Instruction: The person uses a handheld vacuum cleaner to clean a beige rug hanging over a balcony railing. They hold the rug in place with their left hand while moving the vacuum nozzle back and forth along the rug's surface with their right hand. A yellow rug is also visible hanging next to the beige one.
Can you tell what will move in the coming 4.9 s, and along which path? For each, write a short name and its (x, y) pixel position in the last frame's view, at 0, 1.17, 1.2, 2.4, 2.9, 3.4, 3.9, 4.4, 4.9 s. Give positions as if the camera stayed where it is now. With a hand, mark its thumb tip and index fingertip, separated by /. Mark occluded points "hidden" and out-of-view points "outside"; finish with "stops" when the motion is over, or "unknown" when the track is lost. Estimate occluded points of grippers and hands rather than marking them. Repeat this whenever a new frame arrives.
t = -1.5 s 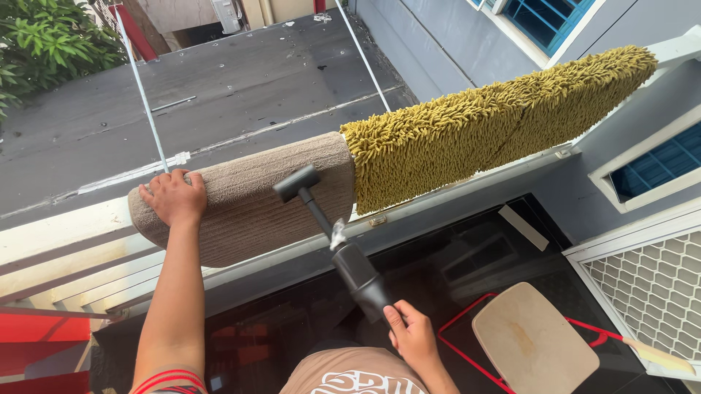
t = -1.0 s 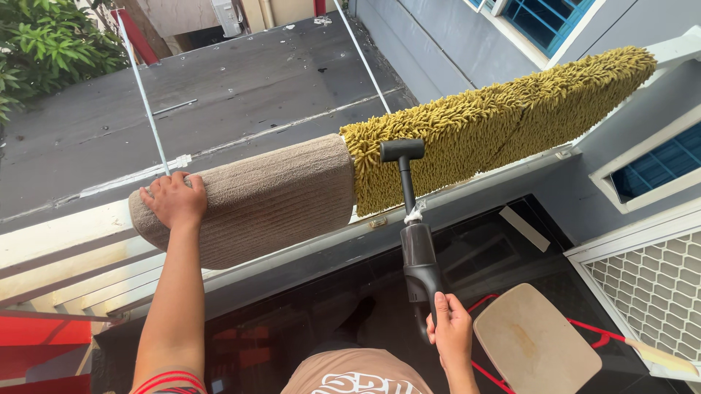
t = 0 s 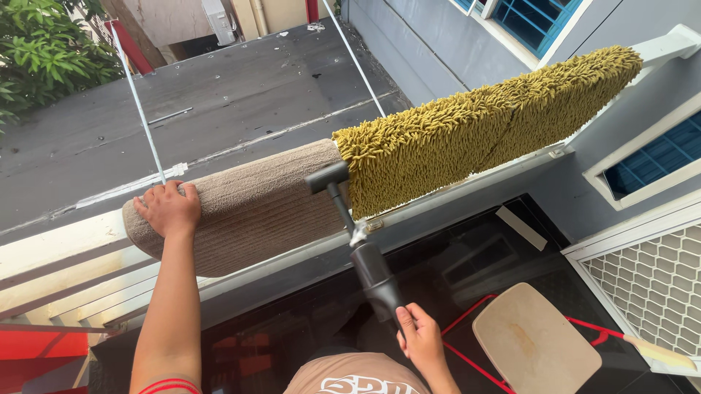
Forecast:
black handheld vacuum cleaner: (369, 263) (369, 267) (376, 264) (350, 278) (350, 281) (363, 271) (388, 265) (390, 266) (370, 275)
right hand: (400, 309)/(400, 326) (399, 313)/(396, 328) (403, 311)/(400, 326) (386, 317)/(388, 334) (385, 321)/(388, 336) (391, 317)/(393, 334) (405, 314)/(403, 332) (406, 314)/(403, 332) (396, 320)/(398, 340)

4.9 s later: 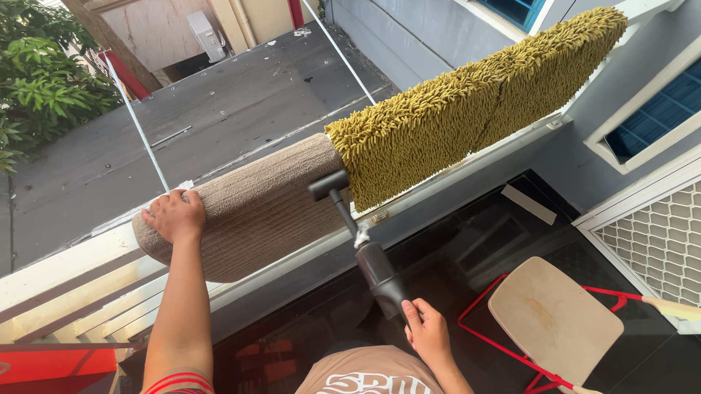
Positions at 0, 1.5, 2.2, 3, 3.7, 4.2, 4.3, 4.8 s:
black handheld vacuum cleaner: (373, 262) (349, 278) (346, 278) (385, 252) (354, 273) (332, 286) (338, 283) (294, 305)
left hand: (189, 193)/(179, 194) (190, 190)/(181, 191) (191, 189)/(181, 190) (203, 187)/(193, 185) (170, 213)/(145, 198) stops
right hand: (403, 302)/(407, 322) (387, 311)/(392, 326) (385, 310)/(390, 325) (406, 297)/(402, 315) (373, 323)/(370, 343) (355, 332)/(351, 353) (357, 330)/(351, 350) (320, 349)/(319, 370)

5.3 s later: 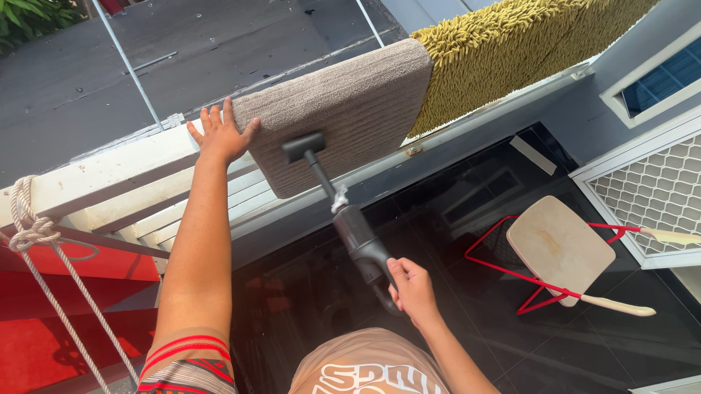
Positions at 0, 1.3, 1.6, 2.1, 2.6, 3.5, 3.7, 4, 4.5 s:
black handheld vacuum cleaner: (353, 227) (348, 229) (339, 227) (390, 205) (338, 227) (387, 204) (331, 235) (378, 207) (334, 227)
left hand: (259, 121)/(227, 100) (254, 115)/(229, 100) (250, 111)/(228, 99) (251, 110)/(231, 100) (247, 107)/(232, 98) (250, 109)/(232, 100) (247, 108)/(233, 98) (245, 105)/(233, 99) (237, 98)/(230, 100)
right hand: (391, 260)/(388, 277) (380, 266)/(378, 285) (366, 270)/(370, 289) (411, 246)/(407, 265) (376, 263)/(379, 283) (408, 245)/(404, 265) (367, 275)/(370, 293) (409, 247)/(405, 266) (373, 264)/(378, 280)

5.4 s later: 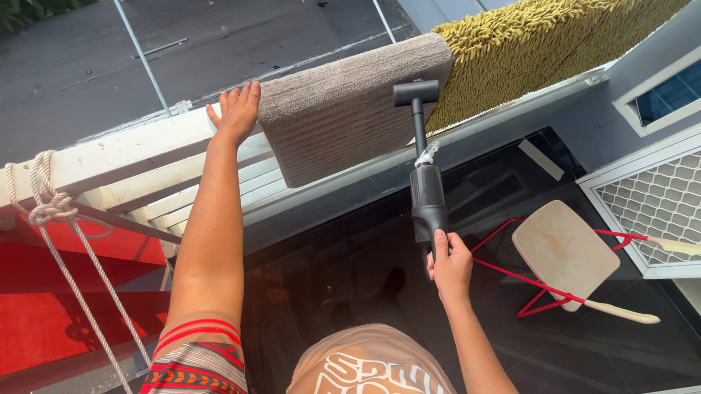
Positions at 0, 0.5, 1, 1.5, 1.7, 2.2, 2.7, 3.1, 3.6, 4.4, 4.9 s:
black handheld vacuum cleaner: (426, 186) (391, 198) (350, 223) (358, 218) (356, 219) (355, 216) (406, 194) (415, 185) (386, 195) (427, 174) (426, 178)
left hand: (256, 87)/(249, 84) (254, 89)/(249, 85) (256, 86)/(249, 82) (258, 88)/(248, 83) (258, 89)/(249, 84) (257, 91)/(248, 86) (259, 91)/(248, 86) (259, 90)/(248, 84) (260, 93)/(246, 86) (270, 116)/(242, 92) (313, 162)/(291, 160)
right hand: (437, 232)/(430, 249) (417, 240)/(414, 257) (387, 260)/(391, 274) (390, 259)/(394, 270) (392, 260)/(396, 268) (389, 263)/(395, 266) (424, 242)/(430, 247) (438, 230)/(450, 230) (419, 237)/(430, 234) (454, 216)/(465, 214) (457, 219)/(465, 215)

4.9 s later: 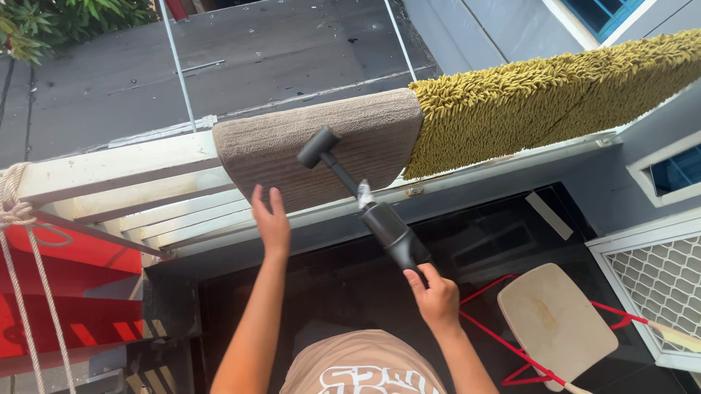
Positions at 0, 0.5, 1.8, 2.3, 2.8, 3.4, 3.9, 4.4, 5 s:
black handheld vacuum cleaner: (383, 222) (333, 232) (362, 235) (375, 234) (361, 229) (399, 217) (342, 227) (394, 221) (367, 236)
left hand: (274, 189)/(258, 183) (302, 199)/(301, 191) (310, 199)/(333, 201) (315, 196)/(345, 198) (308, 196)/(331, 195) (371, 173)/(383, 187) (296, 199)/(316, 202) (351, 182)/(369, 190) (327, 195)/(347, 202)
right hand: (407, 272)/(418, 268) (367, 290)/(376, 275) (378, 298)/(391, 290) (380, 296)/(390, 288) (378, 290)/(387, 282) (401, 275)/(414, 283) (366, 279)/(383, 281) (402, 284)/(414, 272) (404, 284)/(403, 258)

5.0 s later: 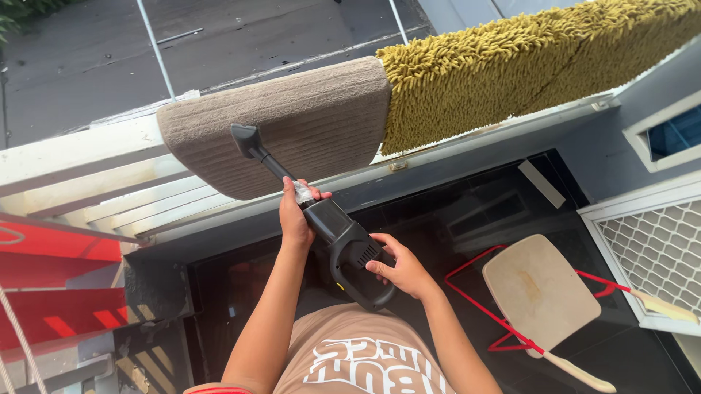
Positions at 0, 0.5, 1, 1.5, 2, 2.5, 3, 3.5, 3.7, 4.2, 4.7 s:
black handheld vacuum cleaner: (328, 219) (333, 229) (289, 255) (258, 255) (272, 275) (278, 260) (273, 238) (277, 225) (272, 243) (267, 237) (271, 258)
left hand: (282, 179)/(305, 185) (299, 186)/(322, 194) (265, 203)/(277, 215) (203, 203)/(213, 195) (186, 88)/(176, 75) (187, 89)/(179, 81) (186, 90)/(178, 85) stops
right hand: (368, 265)/(369, 238) (376, 266)/(364, 263) (317, 311)/(328, 301) (261, 306)/(278, 315) (275, 306)/(292, 316) (280, 289)/(294, 304) (272, 274)/(294, 277) (275, 269)/(292, 279) (272, 277)/(286, 287) (267, 280)/(286, 282) (270, 298)/(291, 301)

